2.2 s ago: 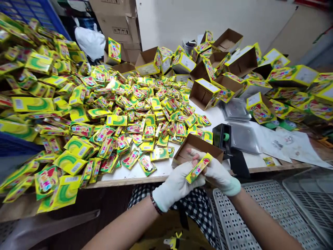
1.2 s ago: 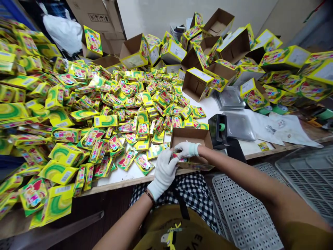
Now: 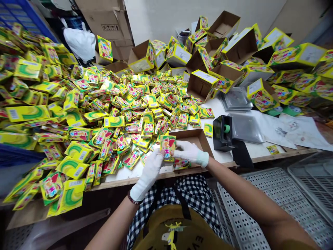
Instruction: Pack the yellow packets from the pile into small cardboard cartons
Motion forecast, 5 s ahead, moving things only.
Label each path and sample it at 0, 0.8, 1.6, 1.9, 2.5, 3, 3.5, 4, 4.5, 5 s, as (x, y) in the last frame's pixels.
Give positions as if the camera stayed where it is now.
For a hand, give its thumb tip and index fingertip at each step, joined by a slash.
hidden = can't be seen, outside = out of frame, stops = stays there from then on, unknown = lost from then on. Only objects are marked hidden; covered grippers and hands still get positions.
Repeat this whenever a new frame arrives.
yellow packet: (168, 147) (177, 152) stops
yellow packet: hidden (145, 159) (175, 141) stops
yellow packet: hidden (158, 150) (158, 150) (160, 150) (149, 150) (196, 151) (198, 161) stops
yellow packet: hidden hidden hidden hidden hidden hidden (136, 156) (157, 156) (195, 146) (193, 151)
left hand: (161, 150)/(166, 149) (153, 161)/(143, 149) (186, 170)/(189, 169) (164, 158)/(160, 152) (140, 154)/(144, 153) (188, 174)/(188, 166) (139, 163)/(130, 155) (157, 161)/(153, 147) (157, 144)/(149, 136) (141, 146)/(144, 147)
right hand: (172, 151)/(169, 147) (180, 151)/(178, 148) (182, 139)/(179, 138) (180, 141)/(177, 139) (179, 142)/(176, 142) (199, 155)/(199, 150) (201, 161)/(193, 155) (195, 157)/(191, 152) (201, 145)/(198, 141) (195, 149)/(190, 143)

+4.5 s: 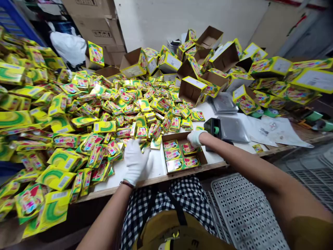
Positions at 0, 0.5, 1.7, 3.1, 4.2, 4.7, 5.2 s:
yellow packet: (142, 146) (140, 150) (183, 143) (187, 145) stops
stack of yellow packets: hidden hidden hidden (132, 174) (141, 179) (126, 190) (137, 177)
left hand: (151, 148)/(143, 140) (134, 151)/(138, 151) (174, 171)/(178, 171) (21, 238)/outside (99, 170)/(98, 171) unknown
right hand: (194, 148)/(191, 143) (189, 152)/(184, 146) (182, 139)/(181, 139) (128, 175)/(129, 165) (147, 181)/(145, 173) (139, 188)/(129, 187) (142, 180)/(135, 172)

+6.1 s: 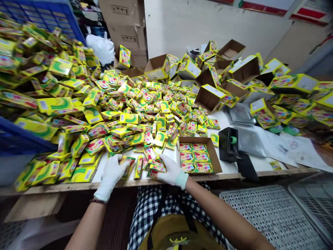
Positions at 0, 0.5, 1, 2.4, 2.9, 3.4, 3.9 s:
stack of yellow packets: (157, 167) (158, 165) (159, 166) (192, 164) (190, 164) hidden hidden
stack of yellow packets: hidden hidden hidden hidden (141, 163) (169, 162) (173, 160)
left hand: (130, 159)/(124, 158) (142, 159)/(148, 152) (140, 156)/(151, 148) (187, 160)/(179, 150) (152, 167)/(137, 156) (162, 163)/(165, 159) (152, 153)/(142, 146)

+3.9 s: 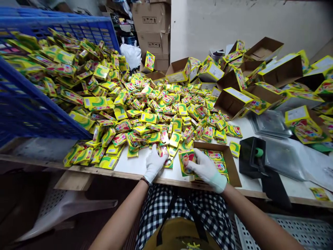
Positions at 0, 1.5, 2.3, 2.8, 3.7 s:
stack of yellow packets: (187, 162) (167, 157) (164, 164) (208, 150) (204, 159)
left hand: (166, 152)/(158, 145) (163, 154)/(162, 151) (155, 154)/(161, 149) unknown
right hand: (185, 161)/(186, 156) (166, 156)/(170, 149) (160, 178)/(166, 156) (205, 154)/(202, 143) (198, 156)/(195, 149)

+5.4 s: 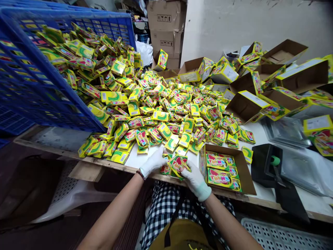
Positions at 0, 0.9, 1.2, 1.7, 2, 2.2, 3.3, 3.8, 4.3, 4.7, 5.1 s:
stack of yellow packets: (177, 166) (167, 161) (169, 160) (172, 164) (173, 164) (184, 161) (219, 147) (216, 156) stops
yellow packet: hidden hidden hidden hidden hidden hidden (182, 141) (182, 141) (176, 143) (224, 154) (245, 166)
yellow packet: hidden hidden (144, 156) (144, 156) (144, 156) (144, 156) (144, 156) (144, 156) (144, 156) (144, 156) (157, 156)
left hand: (169, 160)/(168, 155) (157, 137)/(150, 132) (160, 151)/(164, 150) (166, 157)/(165, 148) (158, 151)/(165, 145) (160, 150)/(167, 144) (223, 171)/(220, 158) (205, 146)/(205, 140) (181, 148)/(169, 138) (216, 158)/(209, 150) unknown
right hand: (181, 167)/(180, 161) (167, 169)/(169, 155) (168, 170)/(171, 157) (171, 179)/(181, 153) (170, 177)/(172, 158) (182, 171)/(185, 151) (217, 147)/(217, 143) unknown

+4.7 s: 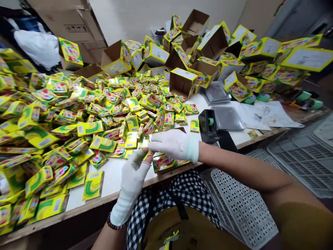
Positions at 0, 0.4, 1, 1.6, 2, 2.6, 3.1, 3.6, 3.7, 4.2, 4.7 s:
yellow packet: (148, 152) (184, 146) (182, 155) (183, 158) stops
yellow packet: (93, 185) (107, 177) (133, 161) (165, 144) (178, 141) (179, 148) stops
yellow packet: (131, 140) (131, 140) (131, 140) (131, 140) (131, 139) (126, 145) (176, 129) (175, 135) stops
right hand: (158, 148)/(152, 149) (186, 146)/(182, 145) (186, 161)/(177, 153) (181, 132)/(173, 126) (184, 139)/(182, 135) (178, 146)/(175, 144) (179, 129)/(174, 125) unknown

